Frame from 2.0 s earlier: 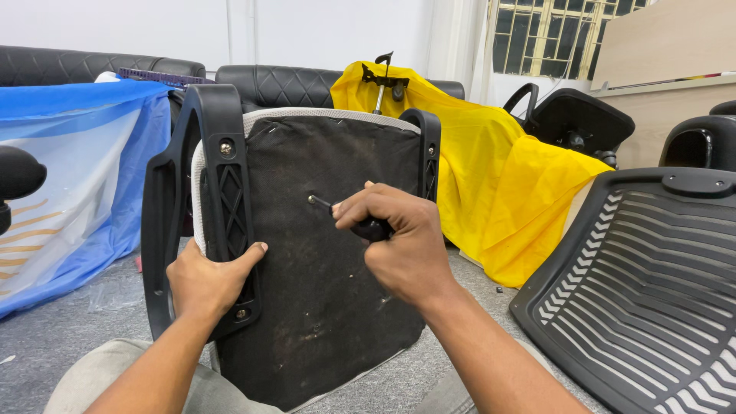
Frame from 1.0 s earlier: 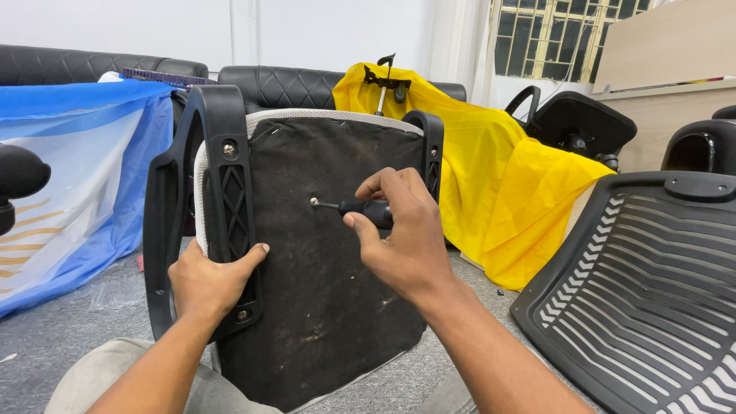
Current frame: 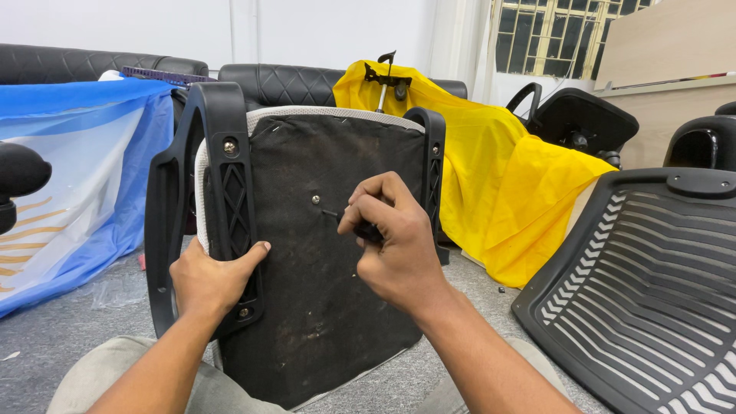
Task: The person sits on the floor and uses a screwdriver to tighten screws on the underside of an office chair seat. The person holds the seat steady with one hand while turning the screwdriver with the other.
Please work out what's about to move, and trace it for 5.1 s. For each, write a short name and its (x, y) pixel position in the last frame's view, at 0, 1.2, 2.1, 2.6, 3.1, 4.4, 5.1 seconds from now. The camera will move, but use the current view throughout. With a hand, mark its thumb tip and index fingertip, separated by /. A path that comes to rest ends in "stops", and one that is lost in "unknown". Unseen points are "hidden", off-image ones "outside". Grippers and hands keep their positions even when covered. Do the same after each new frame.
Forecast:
black-handled screwdriver: (359, 225) (379, 274) (377, 274) hidden hidden (417, 221) (391, 244)
right hand: (368, 241)/(353, 233) (323, 197)/(330, 221) (318, 202)/(328, 212) (318, 206)/(331, 205) (321, 207)/(332, 208) (329, 206)/(332, 201) (319, 203)/(335, 203)

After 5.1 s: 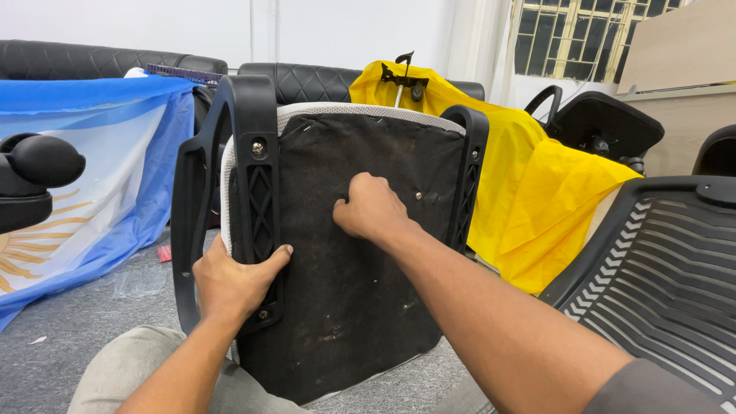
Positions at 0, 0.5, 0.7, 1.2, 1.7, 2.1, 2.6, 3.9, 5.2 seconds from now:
black-handled screwdriver: (411, 248) (392, 264) (388, 260) (397, 258) (406, 257) hidden hidden (399, 202) (389, 210)
right hand: (339, 204)/(355, 204) (344, 200)/(345, 210) (346, 198)/(344, 207) (336, 205)/(355, 215) (356, 207)/(358, 214) (340, 204)/(351, 208) (340, 211)/(354, 209) (404, 201)/(446, 177) (391, 224)/(409, 202)

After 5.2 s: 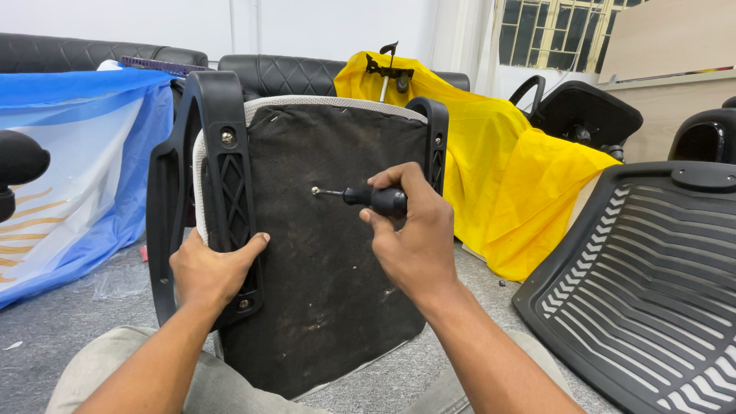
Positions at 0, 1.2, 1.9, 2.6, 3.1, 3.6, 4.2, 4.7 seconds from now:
black-handled screwdriver: (363, 197) (364, 207) (394, 208) (450, 202) (446, 202) (442, 196) (436, 197) (445, 195)
right hand: (367, 211)/(382, 188) (387, 225)/(361, 204) (399, 211)/(402, 200) (470, 195)/(464, 206) (464, 195)/(461, 206) (454, 194)/(456, 204) (444, 216)/(439, 190) (450, 206)/(459, 190)

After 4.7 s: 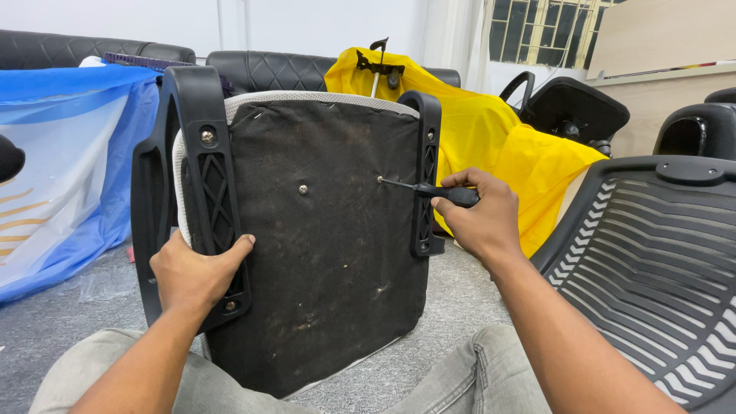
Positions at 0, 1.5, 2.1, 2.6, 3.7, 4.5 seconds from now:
right hand: (437, 202)/(447, 186) (443, 188)/(459, 189) (436, 200)/(452, 189) (437, 204)/(449, 184) (443, 181)/(463, 189) (441, 183)/(463, 190)

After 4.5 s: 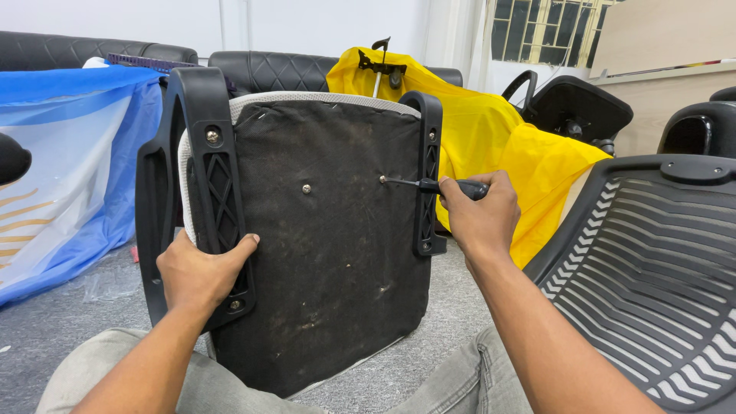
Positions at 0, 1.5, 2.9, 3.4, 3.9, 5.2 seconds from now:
black-handled screwdriver: (435, 186) (431, 192) (427, 242) (427, 242) (432, 213) (441, 204)
right hand: (445, 182)/(467, 189) (439, 202)/(449, 185) (447, 222)/(449, 203) (453, 234)/(437, 198) (450, 192)/(465, 202) (454, 211)/(461, 207)

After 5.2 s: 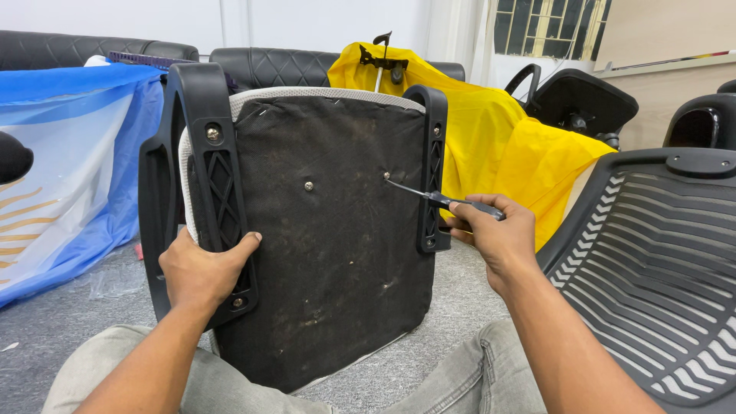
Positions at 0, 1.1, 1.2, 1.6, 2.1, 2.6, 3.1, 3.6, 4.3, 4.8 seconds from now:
right hand: (456, 207)/(463, 203) (456, 195)/(464, 193) (454, 195)/(462, 194) (449, 210)/(457, 204) (444, 221)/(451, 213) (447, 223)/(452, 216) (455, 218)/(462, 205) (449, 210)/(457, 202) (448, 201)/(452, 200) (442, 199)/(454, 187)

